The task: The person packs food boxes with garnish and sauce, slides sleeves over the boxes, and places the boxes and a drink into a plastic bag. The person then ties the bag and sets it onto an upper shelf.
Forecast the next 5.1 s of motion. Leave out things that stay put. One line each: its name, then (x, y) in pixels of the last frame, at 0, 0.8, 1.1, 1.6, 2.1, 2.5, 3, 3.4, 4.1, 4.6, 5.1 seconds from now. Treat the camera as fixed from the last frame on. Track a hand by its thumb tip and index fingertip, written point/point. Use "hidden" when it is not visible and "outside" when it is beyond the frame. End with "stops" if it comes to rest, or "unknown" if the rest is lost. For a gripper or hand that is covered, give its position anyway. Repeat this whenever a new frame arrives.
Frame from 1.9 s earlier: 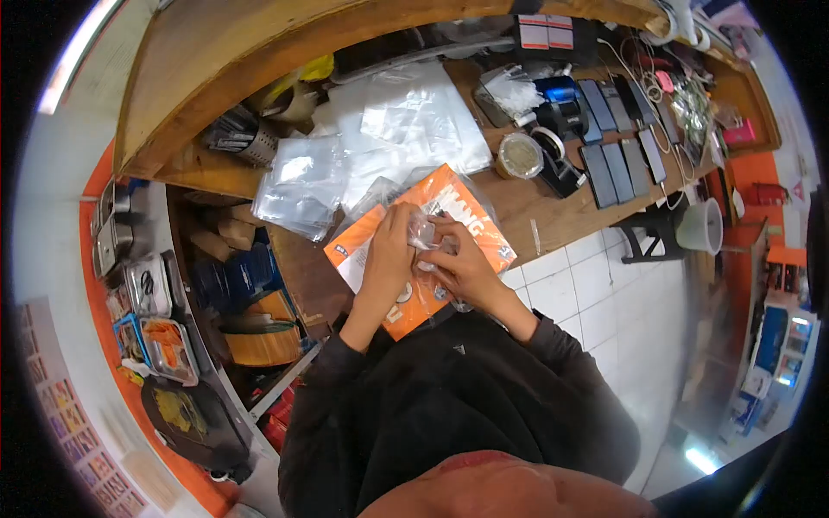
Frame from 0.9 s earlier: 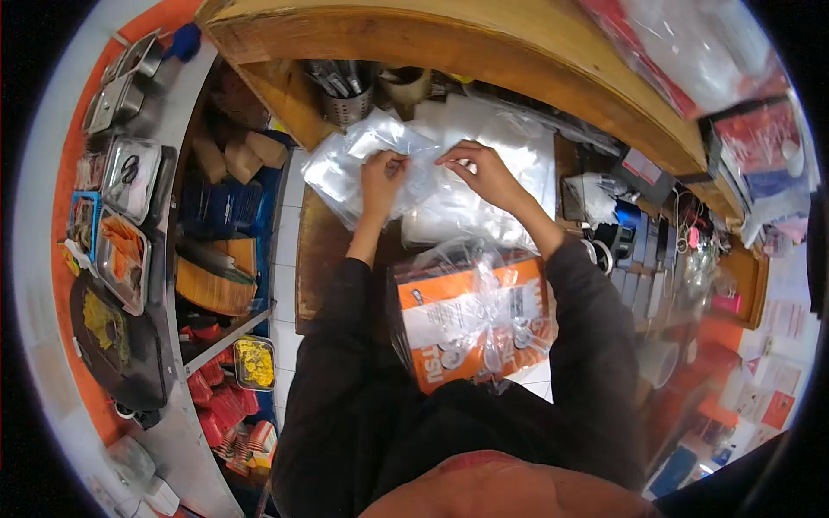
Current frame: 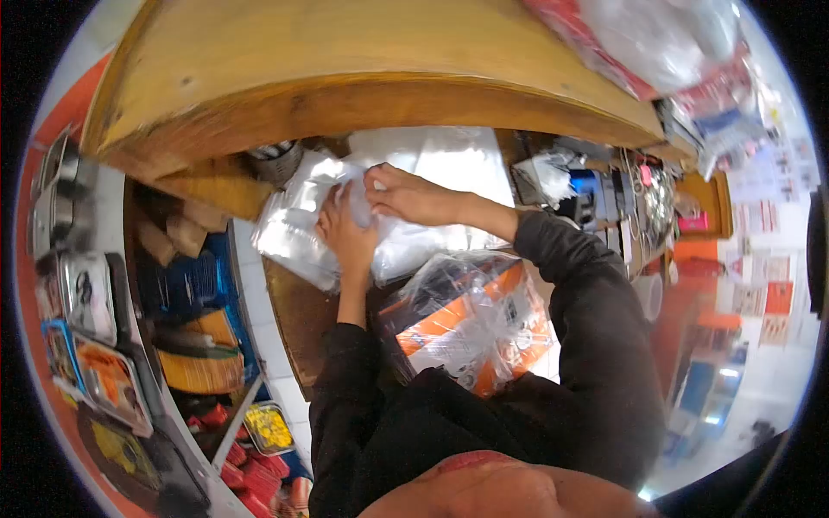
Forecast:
small clear plastic drink bag: (356, 197) (576, 370) (642, 349) (641, 327) (614, 303) (618, 331) (607, 327) (635, 331) (625, 329) (616, 343) (619, 310)
left hand: (376, 211)/(348, 184) (558, 389)/(534, 355) (642, 337)/(638, 336) (625, 330)/(618, 327) (579, 324)/(578, 317) (601, 339)/(599, 341) (602, 333)/(590, 332) (624, 331)/(614, 326) (625, 328)/(617, 316) (611, 317)/(604, 321) (613, 331)/(615, 337)
right hand: (377, 211)/(377, 202) (604, 353)/(586, 354) (650, 324)/(638, 327) (646, 344)/(636, 340) (620, 346)/(623, 346) (615, 373)/(617, 372) (600, 358)/(601, 351) (636, 307)/(626, 303) (625, 322)/(623, 304) (626, 335)/(623, 330) (623, 297)/(627, 290)

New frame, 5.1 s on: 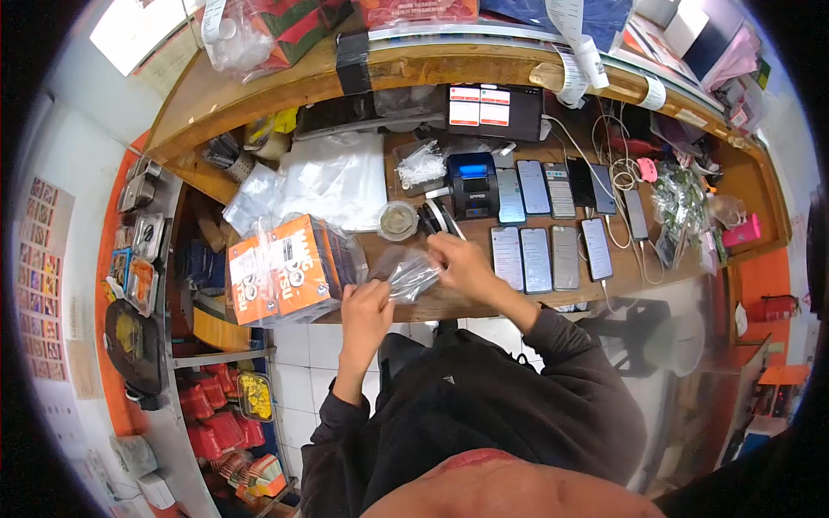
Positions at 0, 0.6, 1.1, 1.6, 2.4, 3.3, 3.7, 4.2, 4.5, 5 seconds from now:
small clear plastic drink bag: (405, 275) (422, 307) (415, 296) (405, 295) (427, 324) (405, 290) (409, 291) (413, 281) (408, 284) (385, 312)
left hand: (397, 302)/(387, 305) (404, 298)/(387, 304) (389, 295)/(384, 301) (379, 297)/(377, 297) (417, 324)/(416, 321) (384, 293)/(378, 296) (395, 294)/(388, 294) (396, 280)/(388, 286) (383, 285)/(379, 268) (359, 308)/(363, 298)
right hand: (427, 263)/(434, 255) (418, 289)/(423, 280) (431, 285)/(433, 279) (424, 284)/(434, 279) (420, 316)/(422, 311) (426, 294)/(429, 280) (427, 285)/(431, 277) (434, 274)/(438, 269) (433, 272)/(440, 265) (401, 242)/(371, 212)

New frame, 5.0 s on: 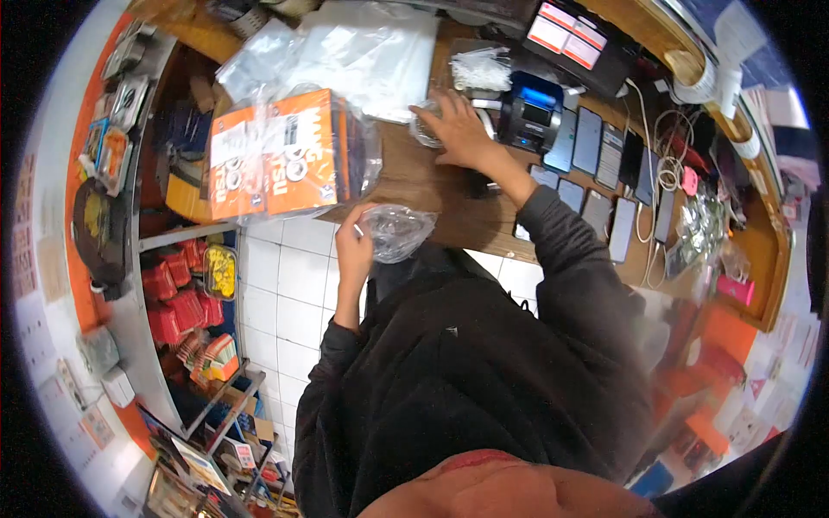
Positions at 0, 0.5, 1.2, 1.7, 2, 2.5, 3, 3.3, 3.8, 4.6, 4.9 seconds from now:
small clear plastic drink bag: (396, 231) (393, 211) (397, 216) (406, 208) (407, 211) (407, 218) stops
lidded plastic drink cup: (429, 126) (408, 202) (404, 212) (399, 208) (405, 223) stops
left hand: (366, 220)/(374, 208) (378, 203)/(380, 195) (368, 213)/(368, 212) (406, 227)/(410, 212) (382, 232)/(387, 206) (381, 231)/(385, 218) (394, 207)/(397, 198) (405, 195)/(387, 177) (394, 191)/(398, 193) (409, 219)/(407, 204) (385, 214)/(381, 219)
right hand: (436, 151)/(412, 106) (415, 220)/(395, 173) (433, 201)/(438, 178) (450, 199)/(455, 198) (448, 192)/(445, 197) (445, 219)/(434, 203) (415, 199)/(404, 185) (412, 201)/(402, 195) (427, 177)/(412, 192) (420, 231)/(422, 225) (437, 223)/(444, 231)

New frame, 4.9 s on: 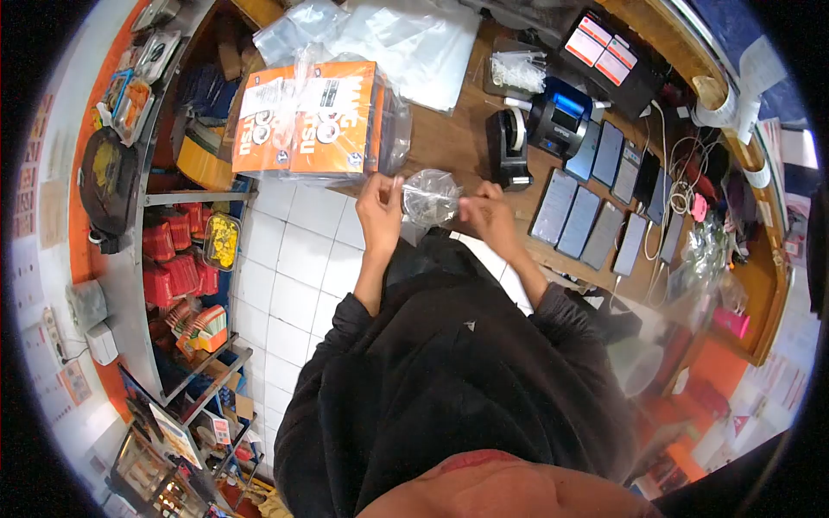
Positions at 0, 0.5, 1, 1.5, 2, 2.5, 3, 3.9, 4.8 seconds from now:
small clear plastic drink bag: (430, 199) (432, 204) (438, 195) (435, 196) (432, 235) (188, 220) (123, 159) (173, 104) (212, 101)
lidded plastic drink cup: (430, 198) (430, 198) (430, 198) (430, 198) (433, 239) (195, 222) (133, 159) (180, 105) (216, 100)
left hand: (412, 190)/(407, 195) (406, 191)/(406, 194) (453, 199)/(446, 190) (452, 198)/(445, 192) (430, 231)/(435, 240) (169, 229)/(191, 212) (102, 154)/(126, 135) (144, 94)/(158, 76) (265, 82)/(277, 96)
right hand: (461, 207)/(467, 216) (468, 207)/(462, 204) (450, 189)/(455, 192) (453, 192)/(461, 195) (427, 203)/(437, 203) (293, 68)/(304, 57) (287, 77)/(296, 69) (275, 78)/(278, 83) (318, 89)/(327, 80)

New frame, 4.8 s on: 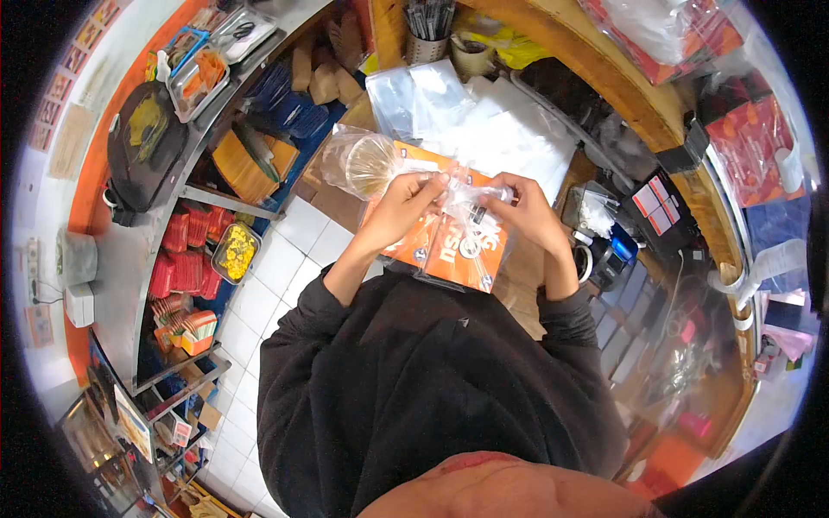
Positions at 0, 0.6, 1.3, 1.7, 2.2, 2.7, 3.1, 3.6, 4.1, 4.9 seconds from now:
clear bag of orange food boxes: (440, 223) (441, 221) (445, 222) (449, 220) (450, 215) (452, 220) (447, 222) (442, 224) (452, 226) (450, 243)
small clear plastic drink bag: (367, 164) (369, 167) (375, 165) (396, 159) (400, 154) (386, 161) (381, 171) (376, 168) (387, 175) (427, 162)
lidded plastic drink cup: (370, 166) (368, 167) (372, 165) (389, 159) (394, 156) (385, 161) (384, 173) (381, 172) (392, 176) (427, 164)
thin white zip tie: hidden hidden hidden hidden (607, 208) (571, 173) (468, 175) (469, 191) (485, 209) (479, 209)
left hand: (443, 183)/(444, 199) (462, 200)/(450, 180) (453, 186)/(450, 178) (446, 186)/(445, 188) (447, 193)/(446, 190) (451, 176)/(454, 184) (426, 182)/(454, 177) (433, 197)/(455, 187) (450, 215)/(455, 211) (493, 203)/(479, 199)
right hand: (481, 209)/(485, 200) (472, 196)/(477, 169) (477, 175)/(468, 181) (599, 191)/(598, 189) (605, 208)/(609, 207) (591, 179)/(595, 183) (484, 183)/(477, 178) (475, 198)/(477, 188) (478, 212)/(487, 206) (484, 213)/(487, 197)

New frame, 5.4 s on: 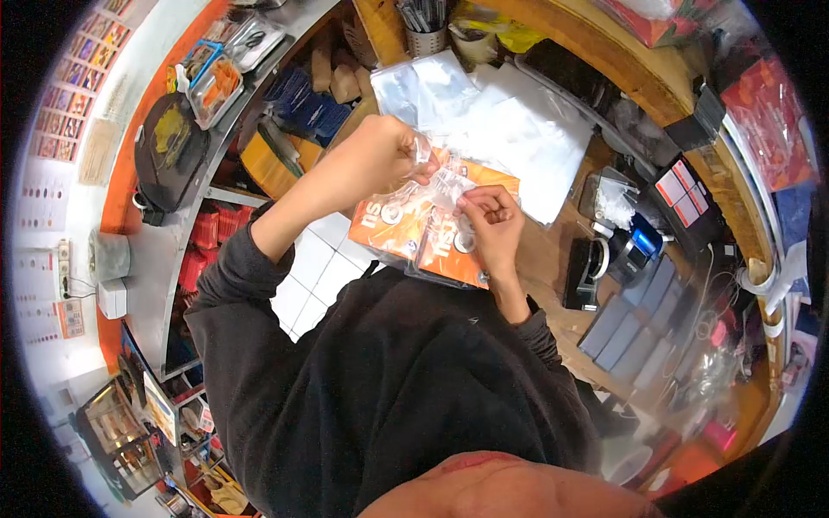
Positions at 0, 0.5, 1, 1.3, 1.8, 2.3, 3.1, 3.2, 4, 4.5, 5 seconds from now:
small clear plastic drink bag: (421, 153) (374, 139) (412, 182) (438, 168) (441, 170) (433, 171) (375, 136) stops
lidded plastic drink cup: (382, 148) (374, 141) (404, 185) hidden hidden hidden (375, 140) stops
thin white zip tie: (459, 199) hidden hidden hidden hidden hidden (466, 173) (465, 171) (457, 171) (451, 166) (448, 168)
left hand: (424, 167)/(424, 161) (416, 172)/(413, 168) (439, 175)/(441, 168) (412, 160)/(413, 156) (407, 172)/(405, 167) (403, 164)/(407, 159) (437, 166)/(435, 152) (437, 165)/(435, 152) (437, 160)/(428, 151) (440, 169)/(439, 158) (436, 170)/(437, 161)
right hand: (462, 200)/(468, 194) (452, 200)/(450, 197) (457, 195)/(455, 188) (452, 192)/(450, 181) (448, 194)/(446, 187) (446, 191)/(443, 185) (472, 177)/(474, 176) (473, 174)/(476, 171) (473, 179)/(483, 180) (459, 171)/(465, 163) (451, 175)/(456, 168)

